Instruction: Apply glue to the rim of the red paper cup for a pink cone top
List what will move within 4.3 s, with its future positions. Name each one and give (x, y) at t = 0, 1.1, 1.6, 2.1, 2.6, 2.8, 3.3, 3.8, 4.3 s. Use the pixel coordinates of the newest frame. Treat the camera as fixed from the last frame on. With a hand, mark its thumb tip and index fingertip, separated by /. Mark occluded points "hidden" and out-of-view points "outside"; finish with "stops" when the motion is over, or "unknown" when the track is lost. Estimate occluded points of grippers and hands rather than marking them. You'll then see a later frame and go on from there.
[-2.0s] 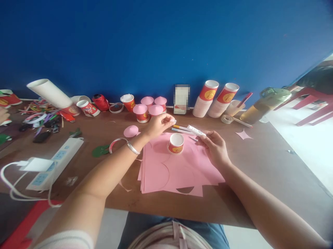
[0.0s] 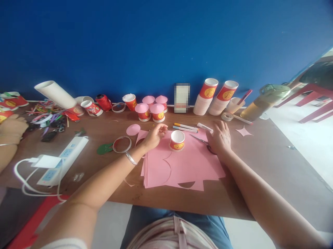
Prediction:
pink paper cone: (133, 129) (134, 130) (130, 125) (139, 130) (140, 130) (139, 129) (152, 117) (161, 125) (160, 127)
left hand: (165, 134)/(166, 128) (131, 135)/(135, 125) (130, 131)/(129, 124) (143, 124)/(140, 118) (144, 138)/(143, 131) (141, 132)/(138, 133) (152, 119)/(151, 117) (158, 127)/(157, 127) (157, 128)/(155, 128)
right hand: (205, 129)/(205, 124) (193, 136)/(190, 131) (193, 135)/(190, 132) (193, 135)/(190, 132) (192, 135)/(187, 134) (191, 134)/(187, 134) (194, 134)/(192, 136) (193, 139)/(186, 137) (194, 142)/(191, 143)

